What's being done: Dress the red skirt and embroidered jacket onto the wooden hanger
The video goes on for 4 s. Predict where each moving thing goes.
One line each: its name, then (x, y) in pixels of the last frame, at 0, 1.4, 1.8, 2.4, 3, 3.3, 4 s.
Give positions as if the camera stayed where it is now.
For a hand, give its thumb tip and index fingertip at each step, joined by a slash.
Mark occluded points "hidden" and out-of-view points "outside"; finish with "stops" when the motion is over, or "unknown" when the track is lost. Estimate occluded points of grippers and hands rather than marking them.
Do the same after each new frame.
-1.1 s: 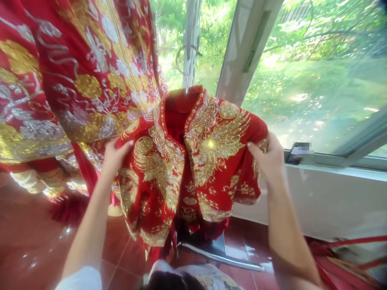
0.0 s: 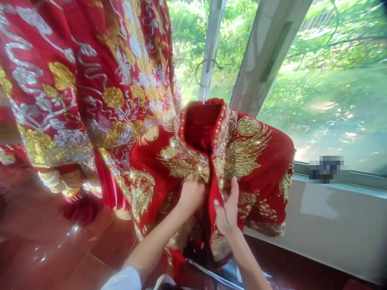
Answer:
red jacket with gold embroidery: (210, 173) (192, 172) (194, 173) (208, 171) (207, 169) (207, 160) (220, 160)
left hand: (204, 184)/(205, 189) (177, 100)/(164, 116) (188, 102)/(178, 114) (175, 133)/(168, 120) (191, 207)/(189, 212) (199, 190)/(197, 196) (198, 201)/(191, 183)
right hand: (215, 198)/(234, 179) (263, 147)/(247, 150) (256, 124)/(256, 108) (256, 130)/(252, 122) (218, 213)/(219, 204) (194, 195)/(193, 185) (227, 217)/(234, 200)

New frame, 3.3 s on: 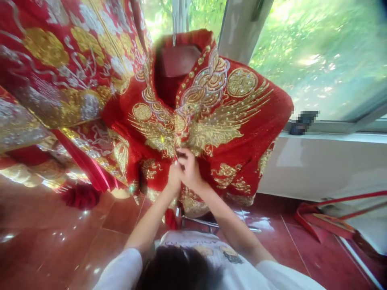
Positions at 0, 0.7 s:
red jacket with gold embroidery: (190, 129) (204, 127)
left hand: (186, 161)/(185, 167) (186, 171)/(178, 155)
right hand: (179, 165)/(177, 156) (212, 179)/(217, 162)

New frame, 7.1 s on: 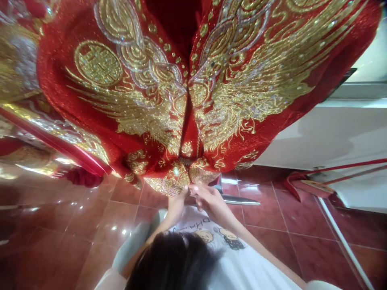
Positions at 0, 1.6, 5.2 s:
red jacket with gold embroidery: (190, 101) (193, 102) (184, 116)
left hand: (188, 186)/(188, 188) (187, 183)/(185, 189) (84, 9)/(97, 36)

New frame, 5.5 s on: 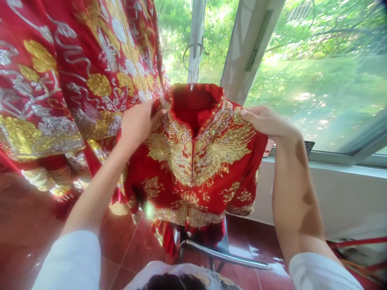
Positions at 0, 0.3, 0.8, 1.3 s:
red jacket with gold embroidery: (192, 161) (190, 164) (193, 158) (196, 152)
right hand: (236, 110)/(235, 124) (247, 121)/(252, 114) (200, 155)/(211, 150) (196, 156)/(206, 153)

